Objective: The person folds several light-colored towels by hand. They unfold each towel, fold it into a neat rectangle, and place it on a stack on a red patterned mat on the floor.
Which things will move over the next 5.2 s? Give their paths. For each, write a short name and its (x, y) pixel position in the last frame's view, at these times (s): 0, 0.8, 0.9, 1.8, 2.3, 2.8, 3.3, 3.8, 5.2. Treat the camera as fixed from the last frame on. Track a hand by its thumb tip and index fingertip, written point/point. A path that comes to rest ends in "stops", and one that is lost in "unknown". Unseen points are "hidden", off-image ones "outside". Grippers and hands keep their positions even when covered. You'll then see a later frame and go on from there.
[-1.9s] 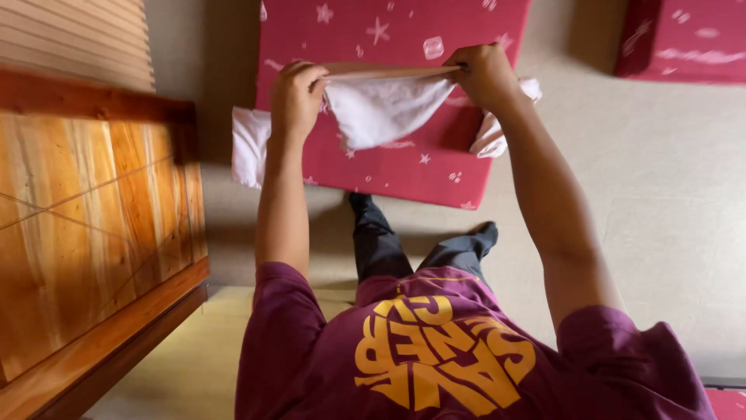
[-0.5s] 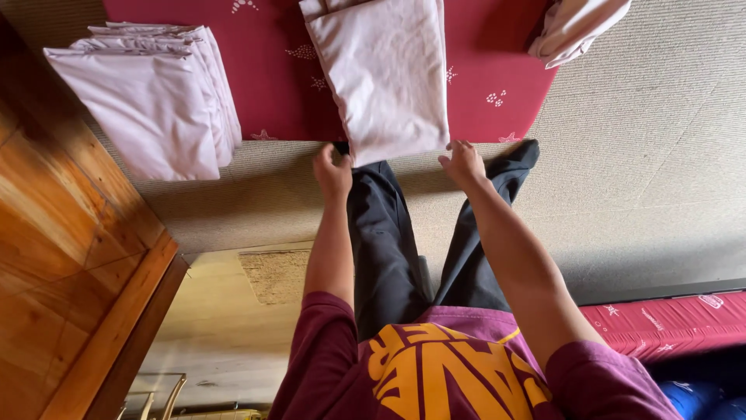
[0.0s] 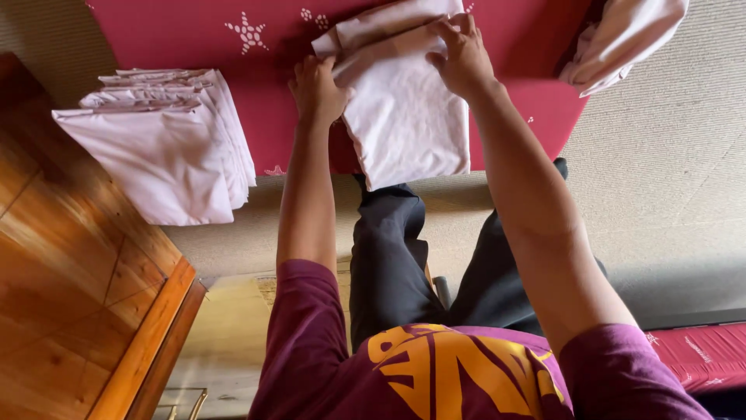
pale pink towel: (404, 99) (409, 84) (407, 83) (400, 113) (401, 130) (400, 79) (398, 65) (392, 66) (183, 192)
left hand: (348, 89)/(335, 59) (337, 37)/outside (351, 69)/(308, 49) (366, 180)/(351, 191) (360, 171)/(347, 160) (343, 72)/(329, 68) (356, 123)/(356, 124) (355, 103)/(352, 104) (304, 206)/(294, 205)
right hand: (434, 56)/(430, 24) (464, 11)/outside (457, 50)/(484, 2) (457, 162)/(464, 164) (471, 139)/(465, 126) (455, 47)/(467, 30) (452, 88)/(464, 88) (433, 60)/(443, 51) unknown

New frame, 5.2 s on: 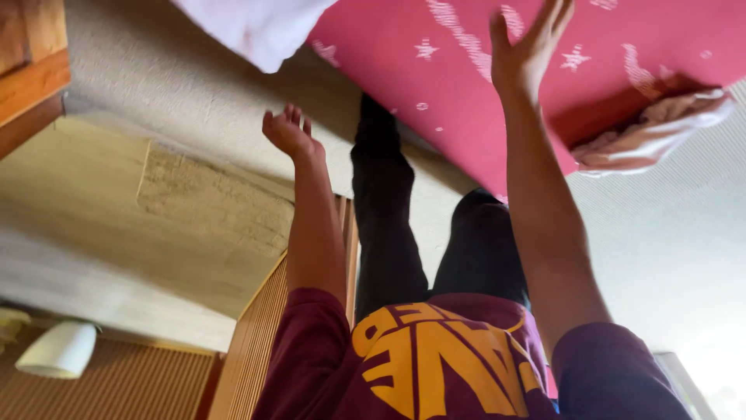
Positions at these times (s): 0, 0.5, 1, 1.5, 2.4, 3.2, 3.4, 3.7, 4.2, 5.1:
pale pink towel: (653, 132) (665, 119) (662, 295) outside hidden outside outside outside outside outside
left hand: (285, 116)/(266, 105) (424, 104)/(402, 90) (572, 248)/(574, 193) outside/(183, 404) outside outside outside outside outside outside

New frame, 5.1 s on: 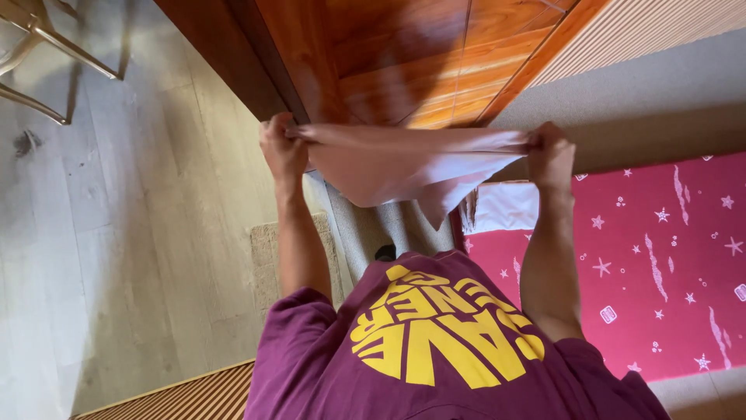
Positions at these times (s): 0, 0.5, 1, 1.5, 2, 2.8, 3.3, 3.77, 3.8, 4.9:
pale pink towel: (414, 163) (427, 160) (444, 150) (420, 157) (376, 159) (333, 173) (339, 174) (349, 165) (350, 165) (344, 163)
left hand: (297, 140)/(296, 119) (340, 141)/(334, 126) (334, 122)/(336, 103) (320, 127)/(326, 100) (276, 157)/(272, 135) (221, 179)/(208, 160) (214, 184)/(207, 166) (221, 181)/(213, 159) (221, 179)/(213, 158) (213, 172)/(214, 150)
right hand: (534, 141)/(534, 144) (527, 152)/(526, 148) (562, 154)/(564, 150) (544, 161)/(545, 156) (474, 132)/(474, 125) (436, 122)/(438, 113) (433, 115)/(432, 106) (471, 107)/(467, 101) (471, 109)/(467, 102) (466, 115)/(464, 116)

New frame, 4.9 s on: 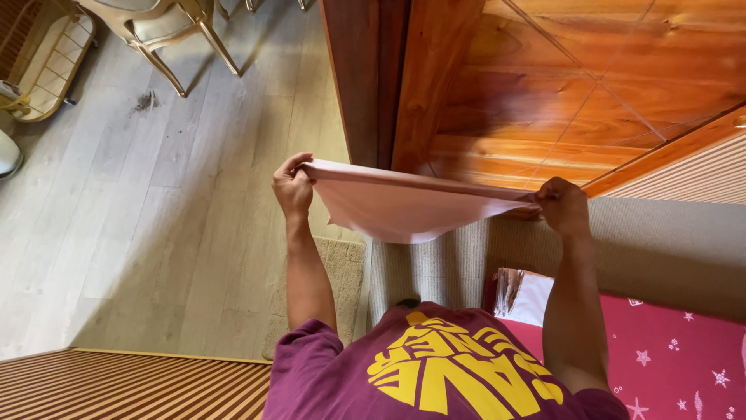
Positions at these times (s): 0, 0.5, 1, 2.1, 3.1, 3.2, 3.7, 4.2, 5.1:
pale pink towel: (414, 202) (422, 208) (418, 209) (411, 209) (432, 203) (440, 206) (487, 246) (463, 229) (422, 238)
left hand: (301, 172)/(311, 153) (321, 171)/(333, 153) (350, 174)/(364, 161) (289, 160)/(291, 150) (317, 162)/(318, 151) (324, 164)/(324, 160) (298, 194)/(303, 192) (478, 184)/(471, 175) (448, 204)/(458, 200)
right hand: (541, 198)/(539, 197) (535, 214)/(531, 201) (527, 231)/(516, 218) (517, 225)/(514, 220) (565, 197)/(567, 187) (575, 202)/(577, 190) (694, 254)/(716, 248) (507, 185)/(519, 194) (468, 225)/(472, 205)

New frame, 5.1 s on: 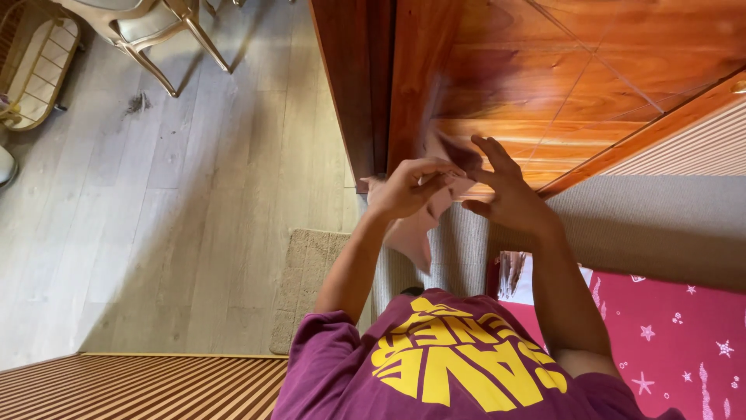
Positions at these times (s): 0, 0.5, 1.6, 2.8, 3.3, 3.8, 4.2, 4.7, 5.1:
pale pink towel: (422, 216) (425, 198) (467, 219) (518, 181) (658, 315) outside outside outside outside
left hand: (447, 180)/(456, 176) (387, 156)/(396, 143) (401, 217)/(408, 201) (464, 192)/(457, 175) (609, 246)/(600, 256) outside outside outside outside
right hand: (467, 202)/(471, 181) (502, 211)/(503, 196) (548, 217)/(557, 170) (567, 207)/(585, 175) (732, 382)/(730, 385) outside outside outside outside

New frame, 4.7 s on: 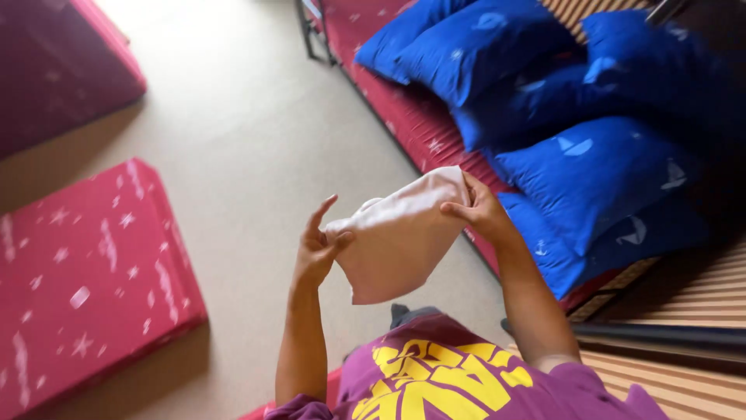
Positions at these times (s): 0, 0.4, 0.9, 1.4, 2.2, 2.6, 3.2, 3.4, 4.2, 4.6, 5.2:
pale pink towel: (396, 236) (426, 164) (411, 165) (399, 174) (442, 151) (462, 170) (463, 331) outside outside outside (345, 415)
left hand: (351, 235)/(329, 194) (387, 143)/(395, 126) (413, 120)/(432, 108) (410, 132)/(429, 123) (448, 100)/(475, 78) (466, 121)/(493, 108) (516, 297)/(556, 299) (529, 394)/(571, 413) outside outside (402, 408)/(399, 408)
right hand: (442, 206)/(446, 172) (485, 160)/(524, 136) (473, 187)/(502, 177) (453, 202)/(477, 195) (487, 205)/(523, 187) (530, 241)/(544, 229) outside outside outside outside (355, 368)/(356, 368)

